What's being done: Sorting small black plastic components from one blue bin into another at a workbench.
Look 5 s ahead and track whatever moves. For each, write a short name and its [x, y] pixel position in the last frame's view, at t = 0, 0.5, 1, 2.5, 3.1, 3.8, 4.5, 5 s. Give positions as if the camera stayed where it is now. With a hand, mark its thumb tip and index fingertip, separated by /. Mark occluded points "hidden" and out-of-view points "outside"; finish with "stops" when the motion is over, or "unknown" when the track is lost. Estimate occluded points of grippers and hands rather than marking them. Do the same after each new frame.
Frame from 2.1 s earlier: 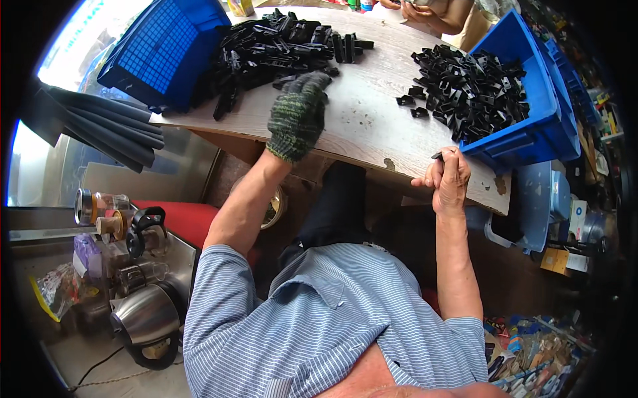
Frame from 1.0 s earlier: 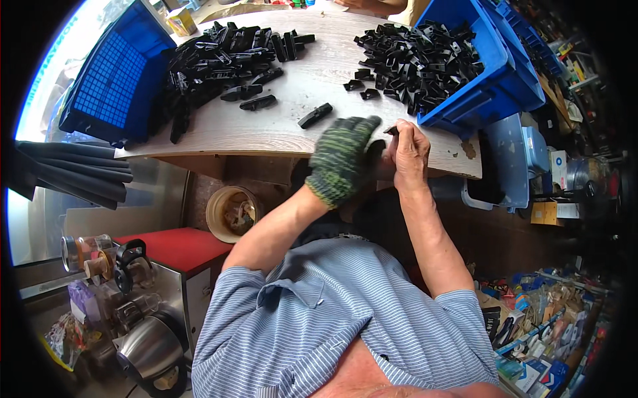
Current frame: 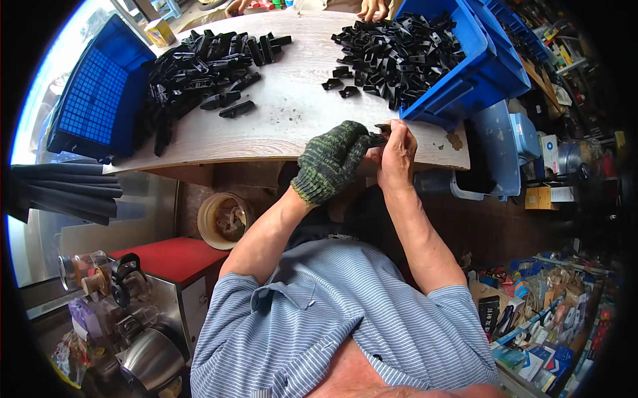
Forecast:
small black plastic clip: [349, 92] [349, 92] [349, 92] [381, 120] [380, 127] [378, 136] stops
long black plastic housing: [237, 108] [237, 108] [237, 108] [237, 108] [237, 108] [257, 106] [321, 123] [375, 143]
left hand: [362, 141]/[362, 133] [366, 132]/[367, 123] [377, 138]/[369, 118] [376, 131]/[372, 108] [375, 143]/[372, 130] [261, 108]/[255, 104] [321, 127]/[319, 122] [370, 154]/[374, 137]
right hand: [397, 119]/[384, 126] [392, 123]/[387, 139] [399, 126]/[395, 137] [380, 125]/[374, 119] [375, 127]/[370, 133] [388, 123]/[382, 138] [392, 122]/[384, 132] [395, 125]/[389, 140]

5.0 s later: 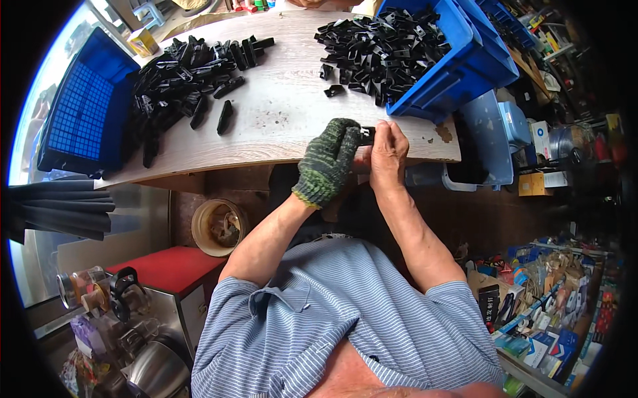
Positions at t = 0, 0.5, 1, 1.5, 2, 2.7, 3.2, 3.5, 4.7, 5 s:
small black plastic clip: [369, 130] [370, 134] [371, 136] [376, 135] [383, 134] [428, 131] hidden hidden hidden hidden
long black plastic housing: [363, 139] [365, 143] [363, 142] [370, 139] [377, 137] [424, 132] hidden hidden hidden hidden
small black plastic clip: [334, 91] [334, 91] [334, 91] [334, 91] [334, 91] [346, 98] [355, 104] [360, 109] [378, 129] [378, 129]
long black plastic housing: [225, 116] [225, 116] [225, 116] [225, 116] [225, 116] [225, 116] [225, 116] [225, 116] [250, 112] [369, 141]
left hand: [358, 150]/[361, 133] [354, 139]/[355, 128] [354, 136]/[357, 124] [372, 141]/[372, 128] [371, 145]/[366, 138] [346, 108]/[344, 97] [353, 99]/[351, 97] [382, 140]/[375, 122] [252, 123]/[246, 119] [351, 143]/[355, 134]
right hand: [382, 120]/[377, 136] [382, 125]/[377, 140] [383, 127]/[378, 141] [384, 132]/[387, 149] [384, 134]/[374, 129] [443, 127]/[437, 127] [429, 116]/[422, 117] [379, 125]/[373, 123] [387, 118]/[378, 133] [389, 117]/[378, 131]

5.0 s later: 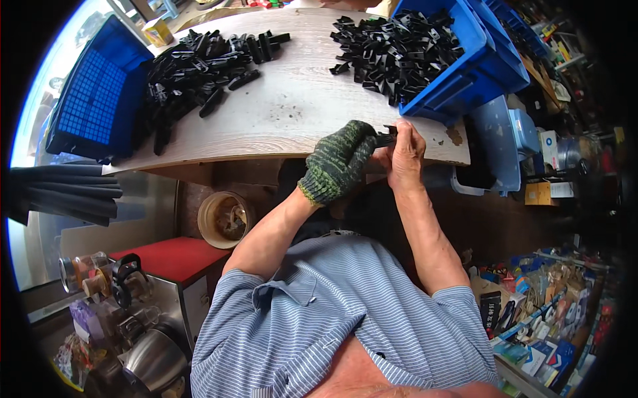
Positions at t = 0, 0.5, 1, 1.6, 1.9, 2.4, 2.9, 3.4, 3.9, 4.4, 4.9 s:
small black plastic clip: [339, 69] [339, 69] [339, 69] [342, 75] [344, 78] [368, 94] [372, 106] [367, 95] [363, 93] [372, 98] [365, 95]
left hand: [364, 141]/[368, 133] [382, 141]/[376, 119] [383, 133]/[381, 116] [339, 69]/[342, 60] [343, 77]/[338, 69] [361, 97]/[359, 87] [378, 113]/[373, 97] [369, 95]/[368, 98] [363, 94]/[365, 96] [369, 100]/[364, 92] [361, 93]/[359, 92]
right hand: [402, 118]/[391, 131] [395, 126]/[392, 143] [400, 127]/[396, 139] [492, 132]/[479, 134] [423, 116]/[414, 122] [369, 99]/[368, 101] [379, 94]/[377, 102] [374, 93]/[374, 102] [370, 97]/[374, 100] [379, 96]/[379, 104] [370, 97]/[371, 104]

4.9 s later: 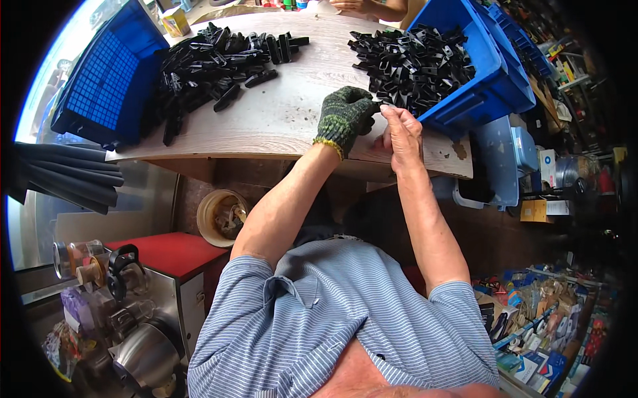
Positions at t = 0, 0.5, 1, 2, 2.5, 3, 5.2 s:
small black plastic clip: [380, 104] [381, 107] [359, 110] [358, 118] [370, 117] [380, 120] hidden
long black plastic housing: [227, 97] [227, 97] [227, 97] [227, 97] [258, 104] [370, 130] hidden
left hand: [375, 103]/[373, 101] [356, 109]/[358, 98] [350, 116]/[352, 96] [323, 103]/[317, 96] [257, 106]/[250, 100] [353, 129]/[355, 123] [272, 77]/[261, 70]
right hand: [384, 107]/[383, 114] [378, 108]/[380, 114] [367, 104]/[371, 113] [365, 108]/[361, 119] [380, 107]/[373, 124] [389, 112]/[381, 126] [413, 129]/[404, 145]

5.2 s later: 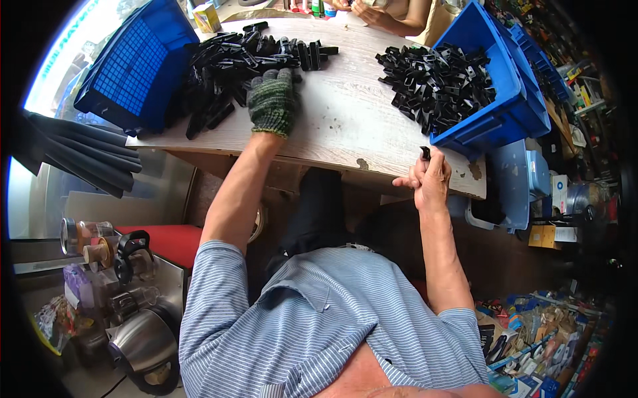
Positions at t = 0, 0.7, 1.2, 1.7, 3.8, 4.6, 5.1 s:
long black plastic housing: [293, 78] [412, 156] hidden hidden hidden hidden hidden
long black plastic housing: hidden hidden hidden hidden [263, 120] [338, 149] [378, 144]
left hand: [301, 83]/[290, 74] [401, 155]/[406, 152] [415, 161]/[414, 148] [385, 83]/[379, 77] [251, 111]/[244, 109] [332, 145]/[329, 133] [366, 152]/[367, 144]
right hand: [432, 146]/[422, 161] [430, 142]/[421, 153] [424, 152]/[419, 164] [488, 157]/[477, 168] [429, 143]/[422, 161] [427, 145]/[420, 159] [434, 143]/[423, 161]

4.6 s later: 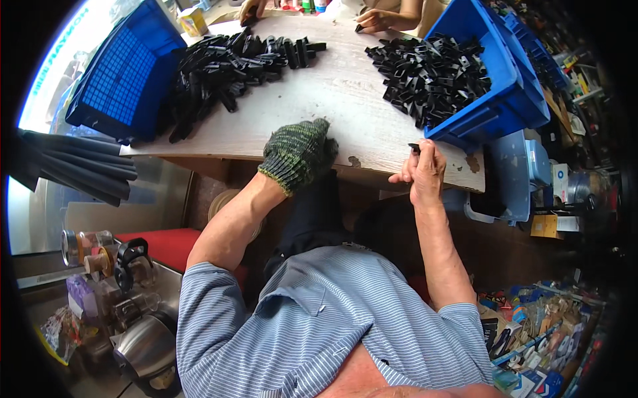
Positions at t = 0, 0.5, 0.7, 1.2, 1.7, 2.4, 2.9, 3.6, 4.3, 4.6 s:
long black plastic housing: [330, 147] [371, 140] [408, 155] hidden hidden hidden hidden hidden hidden hidden
left hand: [324, 143]/[320, 131] [359, 149]/[359, 141] [393, 154]/[393, 147] [411, 156]/[412, 141] [412, 163]/[414, 146] [378, 103]/[383, 98] [408, 148]/[403, 114] [218, 108]/[204, 99] [274, 115]/[274, 98] [264, 117]/[260, 110]
right hand: [422, 139]/[416, 153] [429, 137]/[418, 156] [431, 140]/[416, 149] [432, 144]/[425, 155] [429, 149]/[423, 159] [518, 171]/[507, 170] [428, 131]/[416, 143] [424, 132]/[423, 158] [424, 137]/[421, 159] [423, 138]/[416, 153]

